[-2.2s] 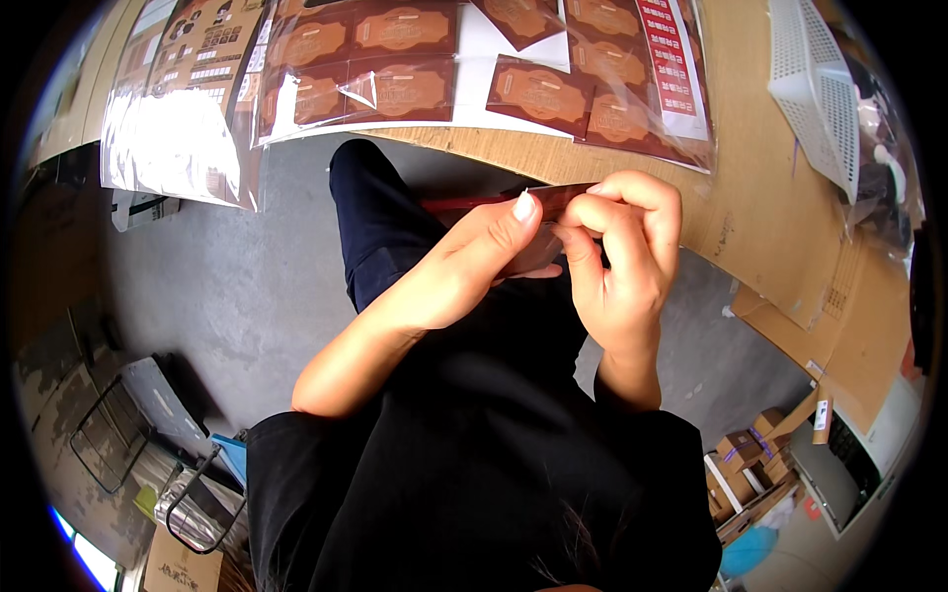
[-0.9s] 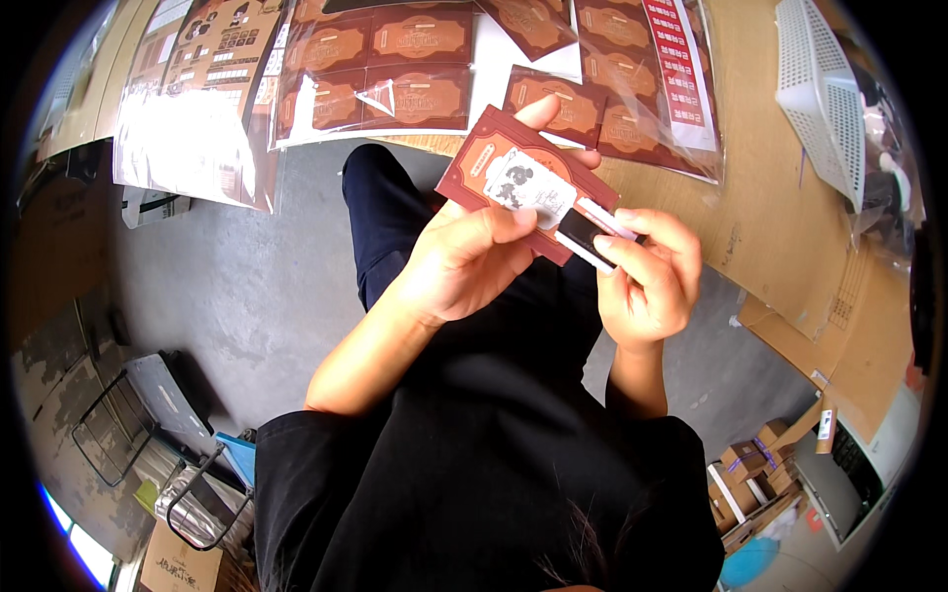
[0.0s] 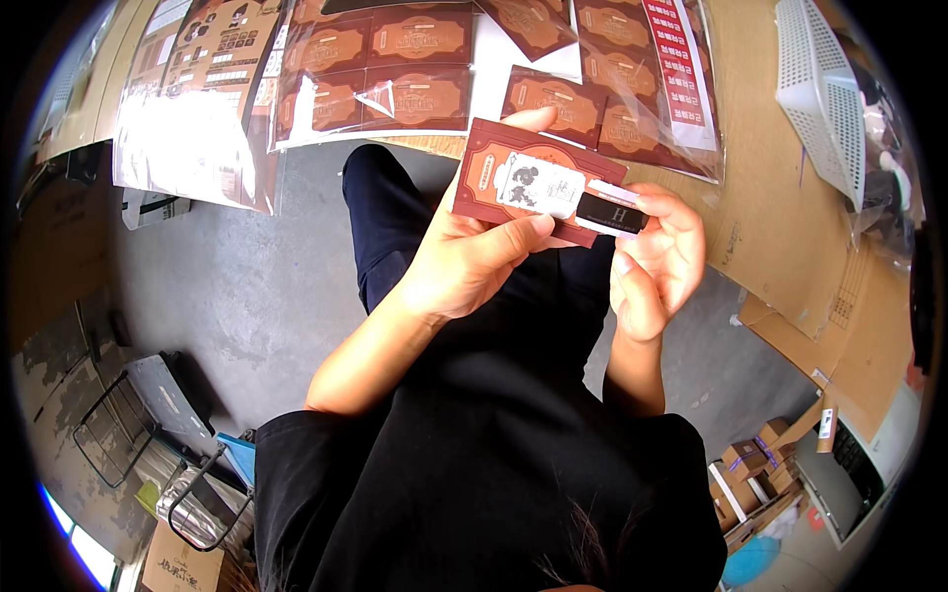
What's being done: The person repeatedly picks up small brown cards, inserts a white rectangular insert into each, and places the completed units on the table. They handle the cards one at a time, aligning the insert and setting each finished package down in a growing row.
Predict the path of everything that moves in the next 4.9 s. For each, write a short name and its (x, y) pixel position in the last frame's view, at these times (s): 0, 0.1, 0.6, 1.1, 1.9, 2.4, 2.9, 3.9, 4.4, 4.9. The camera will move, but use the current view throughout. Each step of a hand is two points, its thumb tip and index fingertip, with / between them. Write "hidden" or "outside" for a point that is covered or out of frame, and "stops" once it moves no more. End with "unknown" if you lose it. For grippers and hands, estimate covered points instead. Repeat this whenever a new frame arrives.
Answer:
brown card with peel-open tab: (539, 184) (539, 184) (546, 187) (553, 187) (644, 203) (633, 225) (641, 210) (726, 235) (729, 229) (736, 227)
brown card with peel-open tab: (560, 104) (560, 104) (560, 104) (560, 104) (560, 104) (560, 104) (560, 104) (560, 104) (582, 108) (606, 156)
left hand: (551, 222)/(535, 115) (554, 226)/(537, 114) (555, 222)/(543, 120) (522, 179)/(536, 154) (464, 210)/(469, 164) (603, 248)/(600, 214) (621, 227)/(619, 225) (516, 164)/(536, 155) (539, 144)/(540, 58) (547, 173)/(549, 127)
right hand: (623, 257)/(644, 197) (620, 256)/(643, 196) (604, 237)/(643, 191) (603, 217)/(642, 180) (680, 236)/(715, 213) (683, 262)/(723, 232) (681, 255)/(720, 223) (739, 267)/(765, 256) (738, 261)/(772, 251) (728, 276)/(745, 271)

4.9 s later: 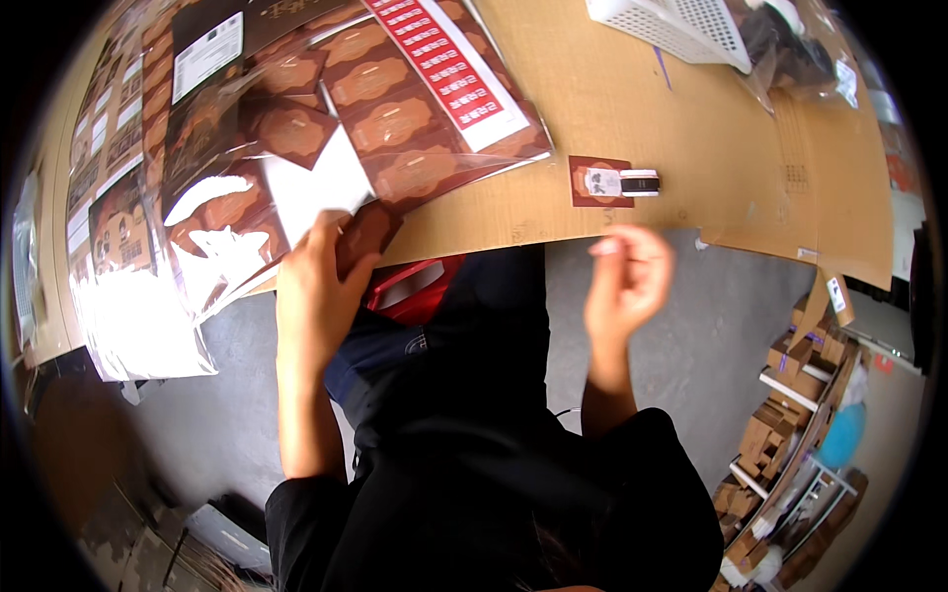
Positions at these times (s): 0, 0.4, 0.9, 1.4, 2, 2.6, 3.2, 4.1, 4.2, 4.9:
brown card with peel-open tab: (367, 237) (447, 300) (447, 286) (435, 275) (434, 259) (433, 248) (419, 258) stops
left hand: (370, 256)/(345, 221) (438, 339)/(436, 282) (428, 328)/(429, 302) (435, 315)/(435, 290) (425, 283)/(419, 283) (428, 282)/(423, 281) (386, 268)/(386, 272) (377, 262)/(377, 246) (376, 263)/(377, 246) (373, 260)/(373, 239)
right hand: (605, 243)/(623, 226) (474, 268)/(480, 231) (464, 269)/(475, 235) (443, 286)/(458, 261) (461, 261)/(473, 265) (456, 256)/(462, 257) (515, 225)/(509, 233) (527, 218)/(513, 224) stops

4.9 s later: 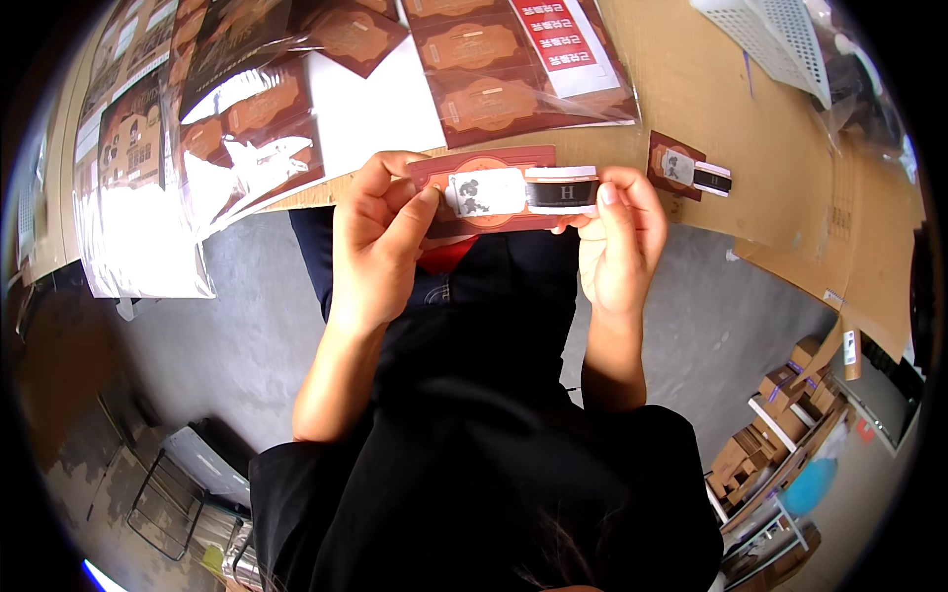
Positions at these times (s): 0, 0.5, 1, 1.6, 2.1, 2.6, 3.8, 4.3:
brown card with peel-open tab: (484, 191) (546, 191) (598, 199) (609, 199) (608, 198) (637, 189) (683, 165) (682, 168)
left hand: (425, 190)/(430, 165) (501, 180)/(509, 163) (561, 197)/(557, 149) (571, 197)/(567, 154) (571, 198)/(568, 154) (566, 192)/(558, 148) (555, 190)/(554, 153) (557, 191)/(558, 156)
right hand: (609, 184)/(590, 185) (600, 207)/(612, 174) (643, 220)/(677, 186) (645, 222)/(676, 189) (647, 221)/(677, 189) (662, 220)/(688, 192) (701, 200)/(727, 201) (704, 199)/(722, 203)

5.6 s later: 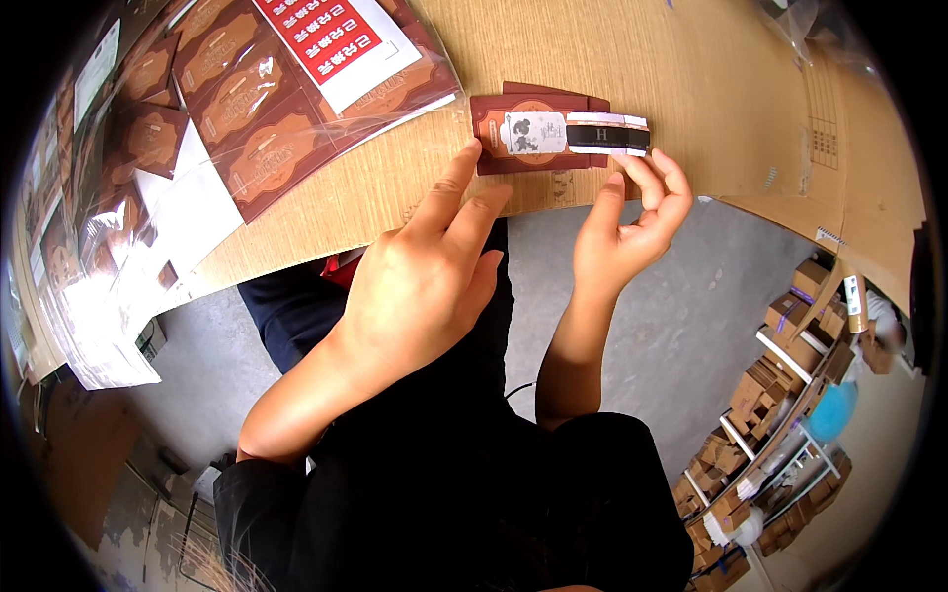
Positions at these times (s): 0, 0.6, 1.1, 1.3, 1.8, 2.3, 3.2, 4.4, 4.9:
brown card with peel-open tab: hidden hidden hidden hidden hidden hidden hidden (300, 303) (322, 374)
brown card with peel-open tab: hidden hidden hidden hidden hidden hidden hidden (333, 173) (306, 212)
left hand: (475, 258)/(498, 195) (462, 275)/(485, 218) outside outside outside (239, 285)/(223, 246) (221, 91)/(238, 69) (232, 176)/(248, 138) (249, 206)/(370, 209)
right hand: (616, 174)/(652, 155) (611, 155)/(659, 142) (652, 200)/(671, 192) (630, 208)/(649, 201) (324, 271)/(298, 263) (271, 222)/(255, 153) (248, 195)/(259, 145) (273, 279)/(244, 267) (296, 383)/(277, 372)

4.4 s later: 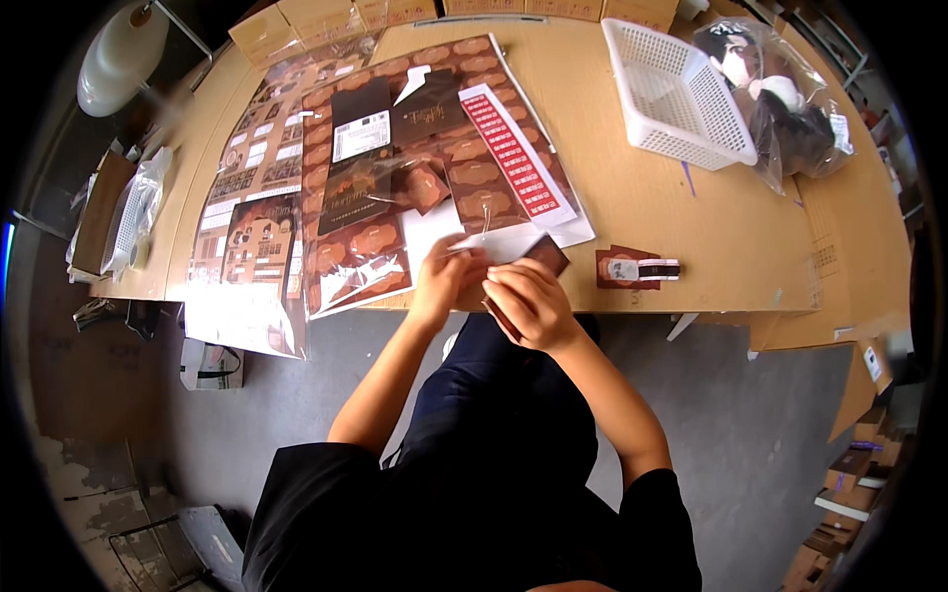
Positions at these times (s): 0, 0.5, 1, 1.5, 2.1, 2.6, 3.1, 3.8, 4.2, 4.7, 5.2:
brown card with peel-open tab: (507, 314) (489, 372) (479, 392) (503, 406) (504, 393) (540, 329) (529, 311) (559, 279) (551, 289) (525, 306) (549, 300)
brown card with peel-open tab: (545, 258) (519, 278) (507, 300) (531, 312) (498, 303) (467, 280) (443, 241) (383, 201) (409, 220) stops
left hand: (466, 253)/(474, 241) (483, 267)/(542, 292) (489, 273)/(531, 297) (516, 283)/(554, 304) (484, 278)/(524, 269) (461, 263)/(473, 234) (444, 227)/(467, 206) (394, 199)/(387, 180) (398, 244)/(374, 215) (498, 294)/(508, 297) (529, 337)/(536, 310)
right hand: (493, 300)/(492, 281) (468, 374)/(472, 350) (462, 383)/(459, 376) (482, 384)/(484, 374) (496, 402)/(498, 401) (572, 323)/(540, 302) (556, 314)/(537, 304) (569, 285)/(572, 279) (562, 288)/(568, 283) (566, 306)/(557, 293) (537, 324)/(565, 278)

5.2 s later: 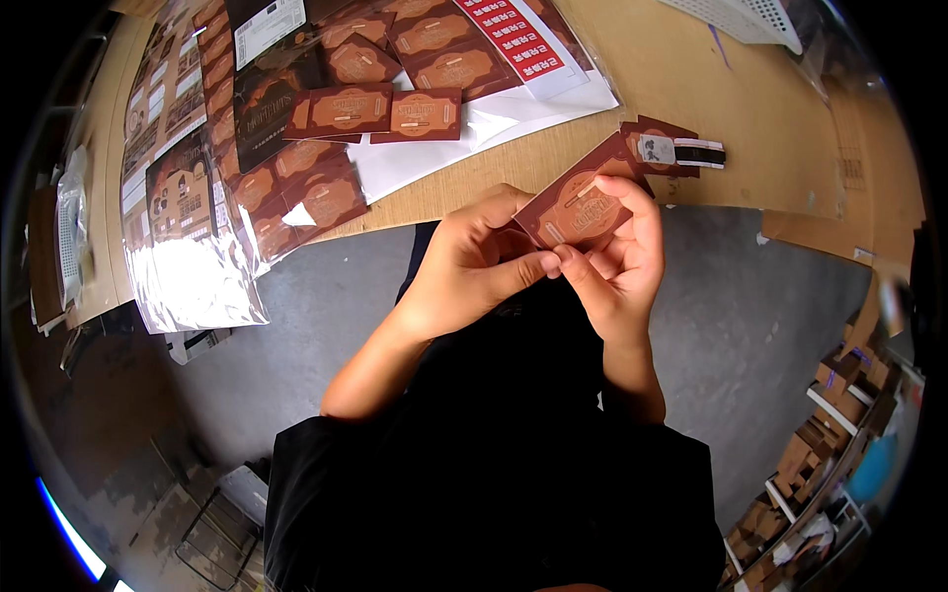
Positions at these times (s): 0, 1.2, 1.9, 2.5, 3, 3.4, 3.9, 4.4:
brown card with peel-open tab: (582, 206) (558, 211) (554, 206) (541, 218) (529, 217) (529, 217) (589, 190) (601, 185)
left hand: (558, 264)/(561, 220) (545, 245)/(548, 244) (537, 238)/(526, 241) (518, 229)/(500, 240) (486, 216)/(476, 216) (482, 216)/(466, 219) (551, 177)/(545, 181) (550, 176)/(555, 177)
right hand: (565, 241)/(604, 172) (565, 230)/(578, 200) (563, 219)/(573, 234) (583, 223)/(588, 230) (622, 228)/(617, 231) (624, 224)/(620, 224) (665, 202)/(654, 196) (675, 196)/(663, 194)

